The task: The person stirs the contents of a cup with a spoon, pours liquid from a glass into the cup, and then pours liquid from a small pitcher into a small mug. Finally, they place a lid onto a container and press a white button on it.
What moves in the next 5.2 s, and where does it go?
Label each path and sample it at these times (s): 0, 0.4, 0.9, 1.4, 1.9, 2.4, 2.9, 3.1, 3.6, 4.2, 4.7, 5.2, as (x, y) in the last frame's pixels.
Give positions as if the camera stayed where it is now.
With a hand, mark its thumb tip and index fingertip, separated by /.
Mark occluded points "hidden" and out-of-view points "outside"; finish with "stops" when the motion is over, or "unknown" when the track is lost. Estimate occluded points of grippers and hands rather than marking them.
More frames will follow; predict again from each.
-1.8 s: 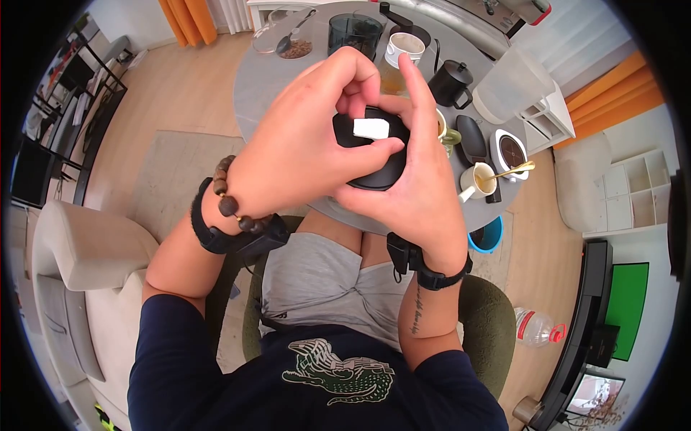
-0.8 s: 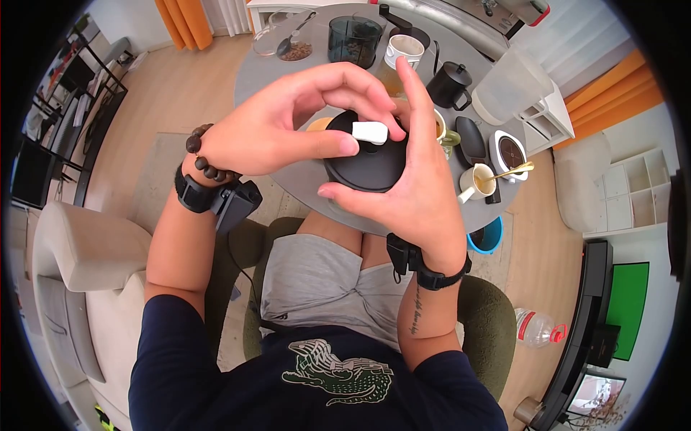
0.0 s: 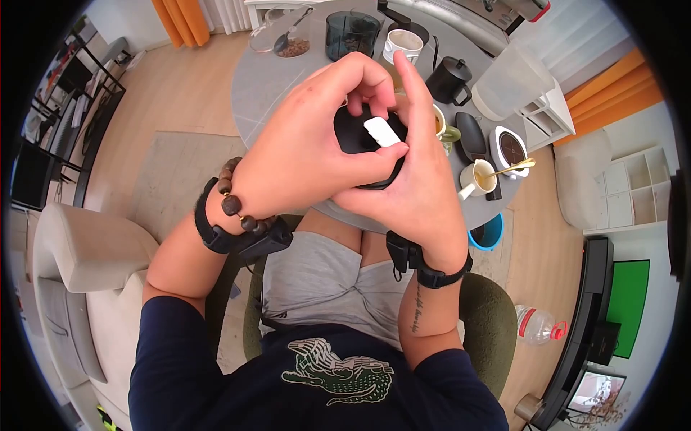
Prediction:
left hand: (382, 155)/(386, 105) (372, 155)/(394, 94) (386, 135)/(388, 87) (369, 156)/(395, 78) (379, 148)/(365, 102) (358, 161)/(401, 89) (353, 146)/(390, 95) (356, 156)/(363, 107) (369, 158)/(393, 90) (374, 131)/(381, 72) (366, 145)/(391, 68) (379, 147)/(380, 81)
right hand: (339, 188)/(398, 55) (321, 192)/(401, 53) (333, 187)/(398, 54) (320, 193)/(403, 52) (320, 191)/(404, 54) (323, 191)/(405, 54) (322, 189)/(403, 51) (323, 188)/(402, 54) (332, 186)/(406, 57) (339, 186)/(402, 58) (332, 187)/(407, 57) (332, 184)/(406, 57)

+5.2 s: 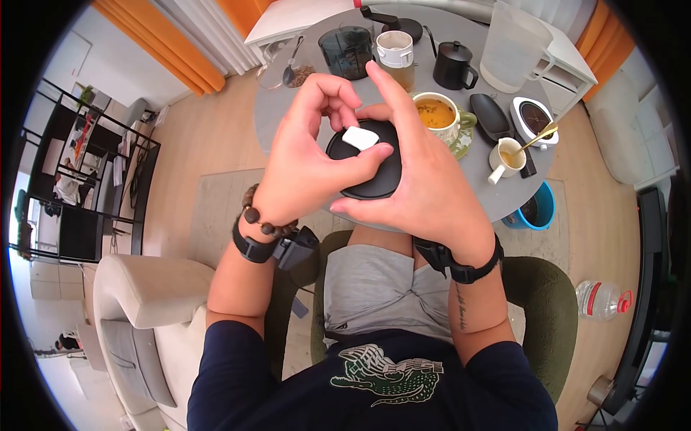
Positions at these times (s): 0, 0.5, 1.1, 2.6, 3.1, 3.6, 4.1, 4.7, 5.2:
left hand: (380, 156)/(361, 96) (348, 174)/(373, 95) (357, 168)/(359, 109) (361, 160)/(371, 87) (381, 149)/(360, 103) (358, 167)/(356, 110) (364, 173)/(371, 106) (346, 162)/(362, 113) (383, 165)/(372, 113)

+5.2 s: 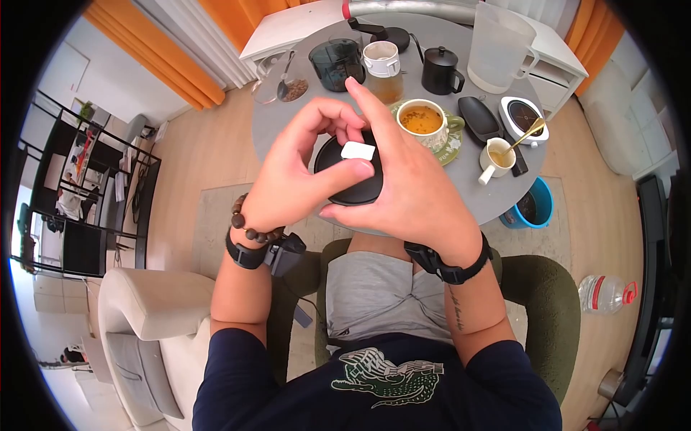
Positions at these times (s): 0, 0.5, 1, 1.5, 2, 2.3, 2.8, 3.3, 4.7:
left hand: (368, 172)/(356, 124) (363, 159)/(351, 123) (352, 173)/(352, 104) (369, 164)/(340, 122) (332, 174)/(354, 113) (327, 164)/(351, 111) (359, 184)/(352, 127) (353, 171)/(356, 118) (346, 146)/(369, 100)
right hand: (331, 207)/(351, 80) (334, 209)/(352, 86) (333, 211)/(352, 84) (331, 211)/(349, 83) (333, 211)/(351, 81) (331, 209)/(350, 82) (332, 210)/(348, 83) (331, 206)/(351, 81) (336, 191)/(370, 101)

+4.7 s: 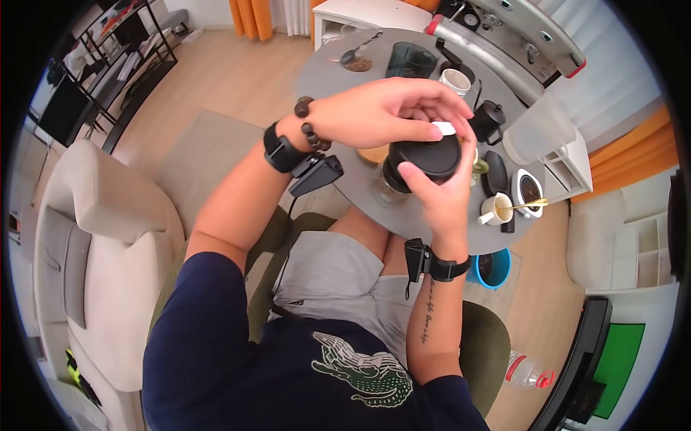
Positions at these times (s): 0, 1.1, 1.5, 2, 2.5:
black-lidded container with white knob: (423, 157) (428, 153) (435, 154) (432, 147) (440, 135)
left hand: (442, 135)/(472, 116) (444, 133)/(452, 106) (457, 135)/(463, 110) (438, 143)/(464, 128) (431, 128)/(452, 113)
right hand: (400, 163)/(453, 115) (401, 159)/(447, 126) (399, 160)/(447, 127) (399, 167)/(443, 127) (412, 161)/(442, 116)

